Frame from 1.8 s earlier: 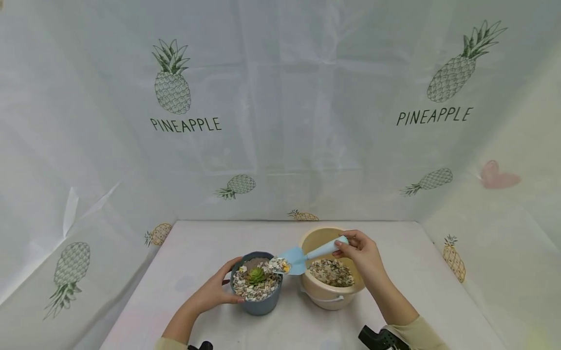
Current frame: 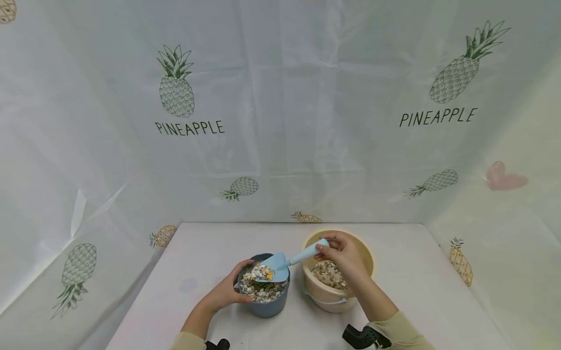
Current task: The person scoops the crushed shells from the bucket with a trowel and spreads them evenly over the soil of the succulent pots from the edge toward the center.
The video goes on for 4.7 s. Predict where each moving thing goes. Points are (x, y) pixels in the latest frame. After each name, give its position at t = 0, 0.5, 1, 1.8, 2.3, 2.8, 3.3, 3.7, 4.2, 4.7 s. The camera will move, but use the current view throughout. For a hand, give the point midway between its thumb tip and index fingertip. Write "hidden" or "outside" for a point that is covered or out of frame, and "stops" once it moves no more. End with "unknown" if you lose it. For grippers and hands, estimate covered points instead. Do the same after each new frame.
light blue trowel: (288, 262) (288, 263) (285, 264) (277, 269) (275, 266) (273, 262) (273, 263) (271, 267) (272, 270) (270, 272)
right hand: (321, 246) (320, 246) (314, 247) (303, 250) (299, 248) (292, 242) (292, 247) (290, 258) (291, 268) (288, 262)

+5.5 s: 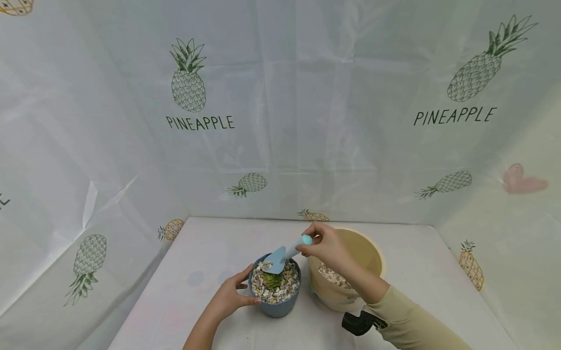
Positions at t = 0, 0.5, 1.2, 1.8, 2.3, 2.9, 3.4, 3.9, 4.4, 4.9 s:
light blue trowel: (286, 256) (283, 265) (301, 255) (350, 247) (361, 250) (358, 248) (359, 259) (362, 267) (355, 271) (354, 271)
right hand: (301, 248) (300, 255) (330, 249) (385, 248) (382, 249) (373, 252) (373, 259) (370, 261) (367, 262) (370, 259)

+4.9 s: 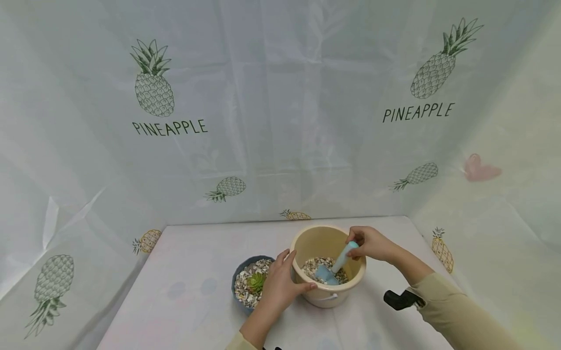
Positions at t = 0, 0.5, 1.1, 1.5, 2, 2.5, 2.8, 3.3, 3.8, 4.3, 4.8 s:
light blue trowel: (336, 267) (339, 262) (338, 255) (335, 249) (319, 249) (299, 256) (293, 257) (284, 265) (279, 271) (270, 270) (265, 274)
right hand: (351, 254) (359, 247) (369, 242) (369, 239) (353, 238) (332, 244) (326, 246) (316, 254) (307, 257) (293, 257) (284, 259)

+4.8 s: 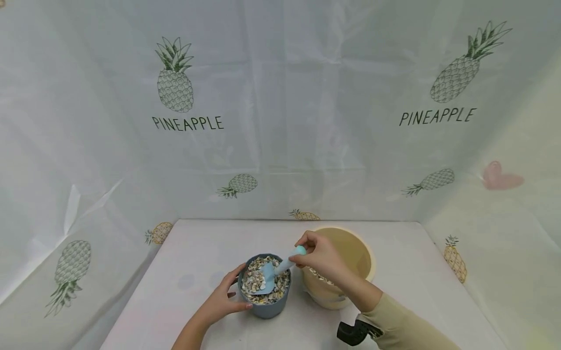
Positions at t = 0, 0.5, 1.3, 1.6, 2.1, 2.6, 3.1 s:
light blue trowel: (275, 272) (268, 266) (270, 259) (271, 255) (276, 254) (303, 243) (340, 243)
right hand: (294, 258) (281, 251) (282, 246) (284, 244) (295, 243) (331, 237) (373, 238)

